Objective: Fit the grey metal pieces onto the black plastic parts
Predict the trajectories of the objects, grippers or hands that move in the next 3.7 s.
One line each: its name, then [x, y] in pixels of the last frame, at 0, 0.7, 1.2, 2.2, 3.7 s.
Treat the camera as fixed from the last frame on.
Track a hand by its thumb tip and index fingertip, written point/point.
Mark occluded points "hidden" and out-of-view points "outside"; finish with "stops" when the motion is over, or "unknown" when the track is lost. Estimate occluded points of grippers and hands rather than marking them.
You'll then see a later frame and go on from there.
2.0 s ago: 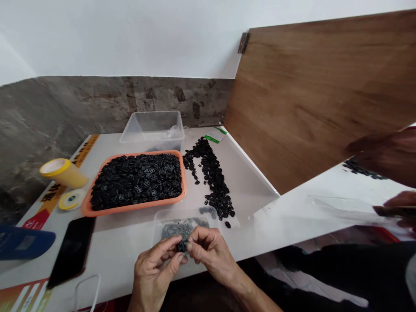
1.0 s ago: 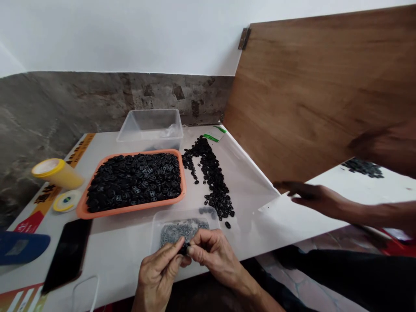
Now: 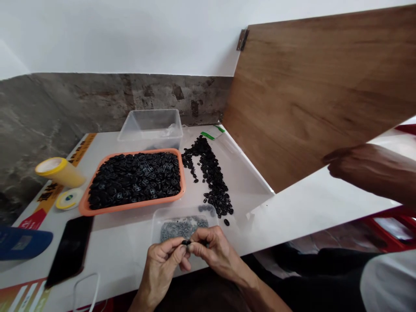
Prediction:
left hand: [185, 245]/[191, 245] [184, 243]/[188, 245] [186, 248]/[193, 249] [187, 244]/[194, 255] [173, 232]/[177, 226]
right hand: [188, 245]/[190, 256] [191, 238]/[187, 235] [192, 246]/[184, 240] [192, 241]/[186, 241] [216, 184]/[212, 185]

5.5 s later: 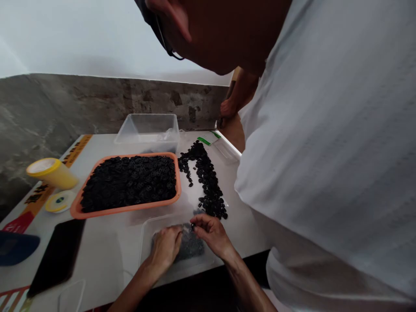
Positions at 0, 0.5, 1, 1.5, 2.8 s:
black plastic part: [193, 226] [183, 244] [175, 252] stops
left hand: [180, 234]/[184, 240] [177, 247]/[179, 251] [171, 253]/[175, 259] [174, 252]/[177, 261] [175, 251]/[175, 266]
right hand: [192, 225]/[190, 224] [184, 245]/[181, 239] [176, 251]/[169, 249] [179, 250]/[172, 248] [178, 253]/[168, 252]

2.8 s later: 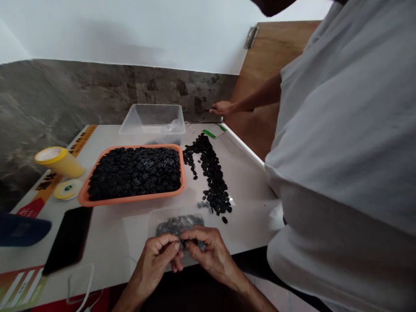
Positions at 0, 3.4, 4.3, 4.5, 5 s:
black plastic part: hidden hidden [177, 237] [174, 241] [173, 247]
small grey metal piece: hidden hidden [193, 231] [190, 236] [186, 243]
right hand: [186, 242]/[176, 241] [219, 245]/[217, 238] [193, 231]/[191, 225] [191, 237]/[188, 231] [187, 245]/[183, 239]

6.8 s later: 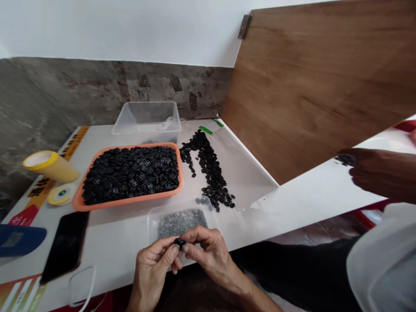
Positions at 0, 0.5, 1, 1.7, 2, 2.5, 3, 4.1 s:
black plastic part: [179, 244] [180, 243] [180, 251] [183, 257] [185, 258] [186, 257] [180, 252] [181, 251]
left hand: [179, 244]/[182, 240] [178, 242]/[181, 241] [178, 247]/[183, 249] [182, 254]/[191, 260] [185, 253]/[193, 262] [186, 253]/[193, 267] [178, 246]/[187, 261] [179, 244]/[186, 248]
right hand: [184, 247]/[182, 245] [186, 244]/[179, 237] [186, 255]/[180, 232] [186, 261]/[181, 247] [187, 261]/[182, 248] [188, 257]/[182, 249] [185, 248]/[178, 244] [190, 238]/[183, 240]

